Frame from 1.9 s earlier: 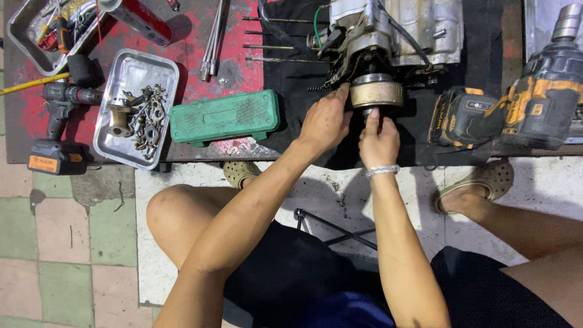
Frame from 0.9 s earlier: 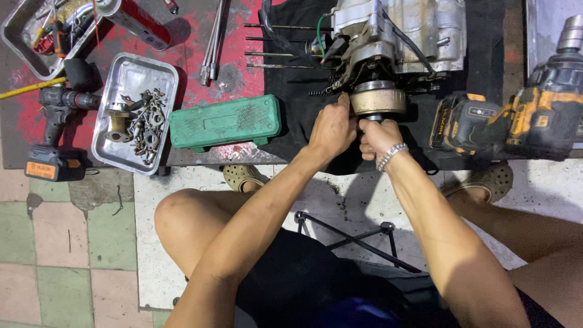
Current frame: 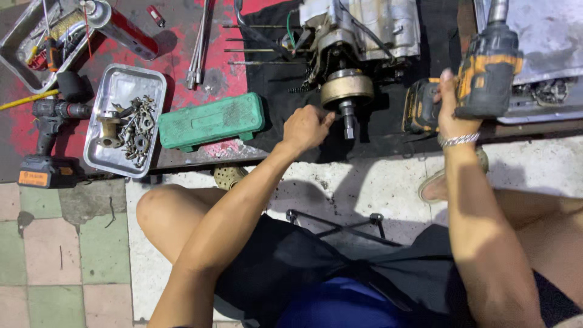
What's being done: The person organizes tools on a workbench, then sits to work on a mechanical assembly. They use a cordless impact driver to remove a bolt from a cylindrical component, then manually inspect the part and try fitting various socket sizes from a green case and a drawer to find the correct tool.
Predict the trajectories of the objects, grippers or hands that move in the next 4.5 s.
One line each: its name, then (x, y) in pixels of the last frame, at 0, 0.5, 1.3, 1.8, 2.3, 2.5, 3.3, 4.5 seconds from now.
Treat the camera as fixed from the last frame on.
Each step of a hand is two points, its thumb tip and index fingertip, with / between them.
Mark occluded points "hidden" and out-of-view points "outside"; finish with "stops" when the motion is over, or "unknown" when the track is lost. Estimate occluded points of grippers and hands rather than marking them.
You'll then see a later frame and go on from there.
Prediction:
black and orange cordless impact wrench: (466, 84) (418, 191) (420, 164) (443, 83) (438, 96) stops
green plastic socket case: (211, 121) (211, 121) (211, 121) (211, 121) (211, 121) (211, 121) (212, 111) (206, 109)
chrome socket: (498, 11) (394, 135) (312, 158) (271, 145) (188, 125) (188, 124) (186, 120) hidden
left hand: (332, 121)/(322, 123) (343, 146)/(336, 143) (315, 150)/(319, 156) (277, 142)/(273, 137) (193, 123)/(202, 123) (206, 157)/(209, 159) (199, 126)/(192, 115) (220, 122)/(222, 96)
right hand: (440, 79)/(450, 79) (392, 178)/(395, 171) (391, 156)/(397, 151) (413, 83)/(433, 71) (292, 162)/(300, 140) (252, 128)/(259, 117) (249, 84)/(254, 66) (250, 85)/(256, 67)

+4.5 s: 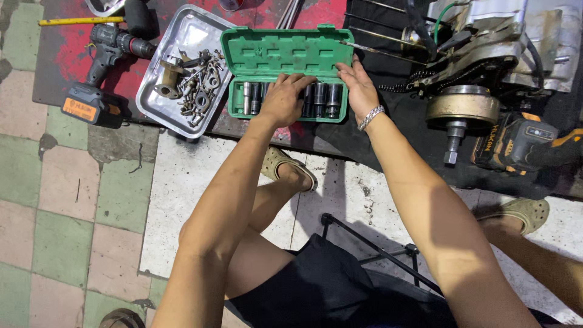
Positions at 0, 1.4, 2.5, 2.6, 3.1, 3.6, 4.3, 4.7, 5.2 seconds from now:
green plastic socket case: (288, 87) (302, 106) (293, 91) (293, 89) (293, 89) (294, 98) (294, 98) (294, 98) (292, 86)
black deep socket: (308, 100) (443, 178) (320, 116) (313, 104) (335, 125) (447, 181) (449, 171) (358, 164) (307, 101)
left hand: (300, 105)/(313, 78) (442, 179)/(438, 174) (294, 79)/(295, 57) (296, 78)/(296, 55) (319, 89)/(309, 79) (456, 146)/(440, 156) (464, 148)/(447, 159) (303, 151)/(304, 131) (299, 79)/(293, 47)
right hand: (344, 73)/(353, 54) (438, 184)/(445, 180) (314, 127)/(325, 123) (306, 113)/(321, 108) (331, 139)/(340, 131) (440, 185)/(451, 184) (457, 180)/(440, 182) (357, 168)/(352, 168) (308, 116)/(322, 104)

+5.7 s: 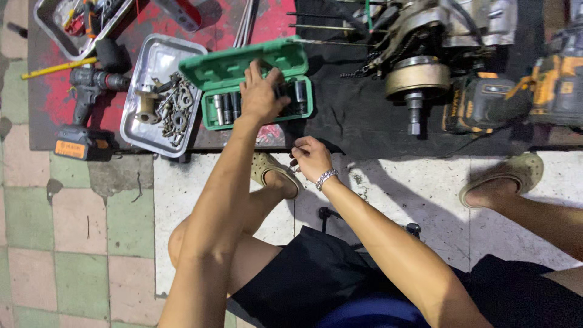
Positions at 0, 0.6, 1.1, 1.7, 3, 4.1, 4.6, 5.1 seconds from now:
green plastic socket case: (253, 89) (263, 103) (263, 103) (263, 103) (253, 86) (252, 89) (250, 94) (249, 96)
black deep socket: (276, 101) (276, 101) (276, 101) (276, 101) (276, 101) (263, 101) (265, 112) (269, 117)
larger black deep socket: (288, 96) (412, 157) (415, 142) (417, 147) (317, 130) (283, 100) stops
left hand: (286, 102)/(280, 78) (387, 127)/(380, 132) (397, 136)/(392, 140) (399, 139)/(392, 141) (261, 89)/(260, 68) (254, 95)/(250, 84) (253, 99)/(261, 85) (254, 106)/(269, 92)
right hand: (294, 148)/(296, 143) (402, 155)/(401, 155) (424, 138)/(407, 145) (406, 147)/(411, 146) (310, 133)/(316, 136) (285, 111)/(290, 108) (272, 119)/(264, 121) (277, 132)/(271, 126)

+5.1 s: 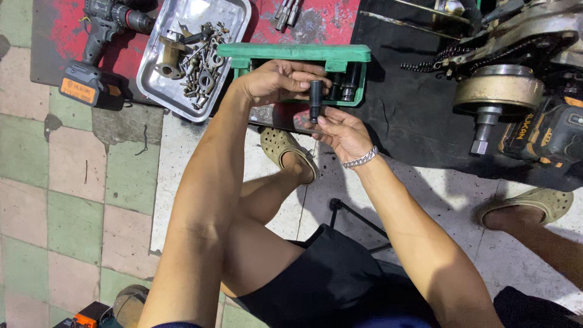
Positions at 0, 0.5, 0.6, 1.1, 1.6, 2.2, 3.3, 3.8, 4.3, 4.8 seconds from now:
black deep socket: (315, 100) (420, 164) (457, 167) (477, 160) (477, 175) (474, 178) (452, 182) (350, 131) (322, 81) (322, 81)
larger black deep socket: (334, 87) (334, 87) (334, 87) (334, 87) (334, 87) (334, 87) (334, 87) (334, 87) (334, 87) (349, 110)
left hand: (307, 86)/(325, 72) (415, 159)/(419, 150) (447, 163)/(447, 154) (464, 163)/(467, 155) (478, 166)/(471, 154) (480, 163)/(472, 157) (436, 182)/(451, 163) (298, 59)/(298, 38) (317, 78)/(317, 54) (341, 116)/(346, 102)
right hand: (322, 119)/(315, 110) (424, 168)/(406, 173) (458, 172)/(440, 177) (474, 172)/(461, 184) (495, 173)/(468, 171) (490, 172)/(468, 172) (441, 197)/(434, 177) (340, 137)/(342, 141) (323, 123)/(328, 119) (371, 164)/(381, 144)

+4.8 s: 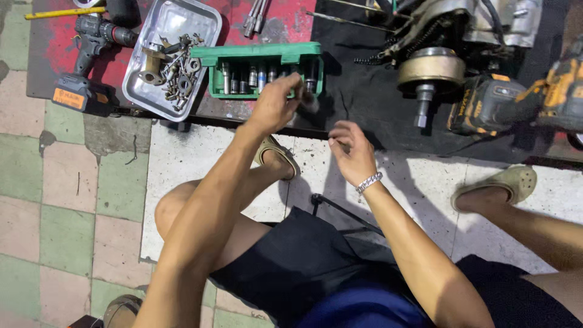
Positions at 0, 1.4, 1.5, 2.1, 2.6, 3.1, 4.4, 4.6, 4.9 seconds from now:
larger black deep socket: (305, 97) (359, 190) (375, 185) (419, 138) stops
left hand: (299, 103)/(300, 88) (357, 184)/(350, 189) (375, 186)/(369, 193) (422, 154)/(419, 151) (423, 151)/(421, 151) (423, 157)/(425, 159) (415, 164)/(424, 160) (414, 162)/(422, 158) (417, 159)/(421, 163)
right hand: (329, 143)/(336, 126) (366, 188)/(367, 186) (385, 183)/(389, 181) (418, 145)/(417, 143) (420, 143)/(414, 143) (413, 150)/(418, 143) (438, 137)/(426, 130) (435, 137)/(425, 128) (424, 139)/(417, 130)

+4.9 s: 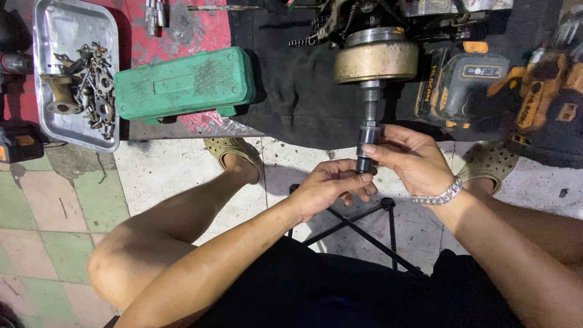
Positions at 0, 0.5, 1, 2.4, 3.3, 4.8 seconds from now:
green plastic socket case: (184, 85) (184, 85) (184, 85) (184, 85) (187, 65) (123, 98)
larger black deep socket: (367, 149) (370, 154) (364, 154) (337, 205) (216, 81) hidden
left hand: (363, 177)/(371, 176) (366, 187)/(377, 178) (364, 192)/(379, 180) (260, 151)/(257, 143) (144, 82)/(129, 41) (104, 119)/(128, 125)
right hand: (371, 149)/(366, 132) (367, 149)/(365, 135) (374, 139)/(365, 137) (333, 196)/(330, 201) (212, 93)/(232, 78) (229, 215)/(234, 206)

